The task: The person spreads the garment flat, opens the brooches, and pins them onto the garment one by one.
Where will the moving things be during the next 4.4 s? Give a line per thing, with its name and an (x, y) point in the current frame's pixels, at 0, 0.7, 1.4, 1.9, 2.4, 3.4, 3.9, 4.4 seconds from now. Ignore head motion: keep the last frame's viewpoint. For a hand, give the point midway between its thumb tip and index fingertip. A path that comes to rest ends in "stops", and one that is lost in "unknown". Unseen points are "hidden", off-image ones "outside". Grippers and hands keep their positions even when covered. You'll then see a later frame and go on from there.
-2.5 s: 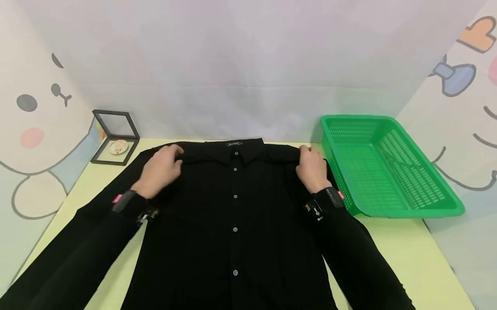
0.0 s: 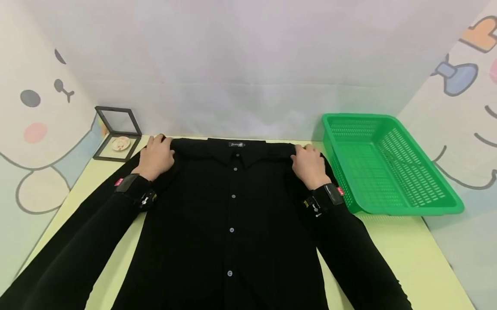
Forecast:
left hand: (176, 149) (188, 169) (188, 190) (195, 182) (201, 187) (208, 196) (213, 207) (212, 211)
right hand: (295, 154) (281, 169) (284, 182) (279, 185) (279, 186) (268, 190) (263, 204) unknown

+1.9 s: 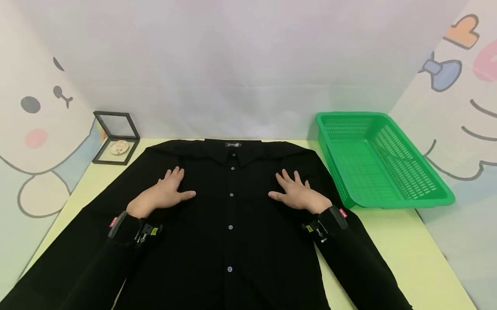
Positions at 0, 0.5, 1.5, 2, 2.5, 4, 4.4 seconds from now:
left hand: (193, 182) (199, 187) (207, 196) (212, 207) (211, 210) (211, 210) (212, 215)
right hand: (276, 183) (276, 184) (265, 188) (260, 202) unknown

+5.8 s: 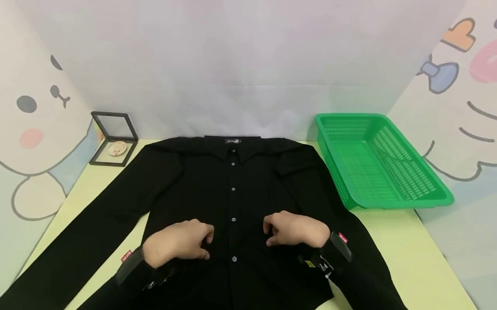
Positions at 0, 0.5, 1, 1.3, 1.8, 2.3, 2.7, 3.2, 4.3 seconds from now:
left hand: (212, 245) (187, 172) (182, 172) (179, 169) (181, 169) (173, 168) (178, 165) (176, 161) (188, 156)
right hand: (270, 236) (283, 175) (285, 172) (290, 167) (285, 168) (284, 168) (287, 167) (288, 163) (284, 151)

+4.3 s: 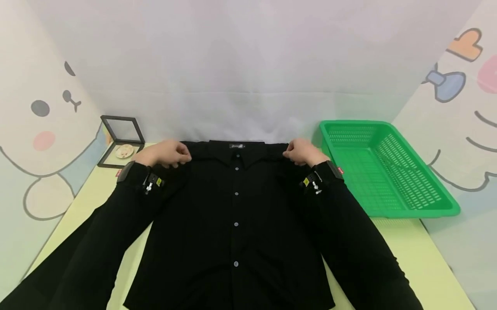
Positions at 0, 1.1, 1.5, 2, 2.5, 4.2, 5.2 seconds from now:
left hand: (192, 159) (187, 144) (183, 159) (159, 175) (170, 176) (147, 219) unknown
right hand: (287, 156) (296, 148) (297, 162) (307, 176) (308, 177) unknown

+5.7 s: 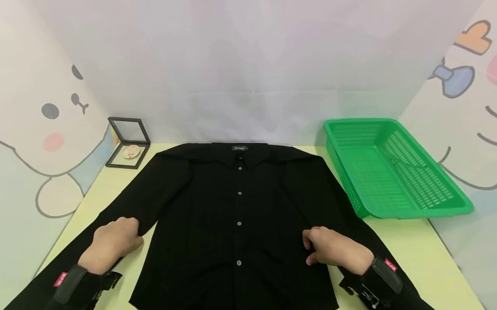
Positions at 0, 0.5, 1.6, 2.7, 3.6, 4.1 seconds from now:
right hand: (310, 256) (305, 247) (277, 226) (277, 193) (296, 150) (291, 158)

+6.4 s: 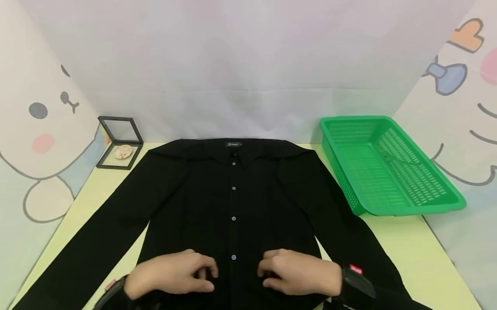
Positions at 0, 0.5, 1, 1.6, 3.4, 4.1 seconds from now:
right hand: (267, 286) (263, 284) (295, 235) (300, 220) (290, 195) (253, 164)

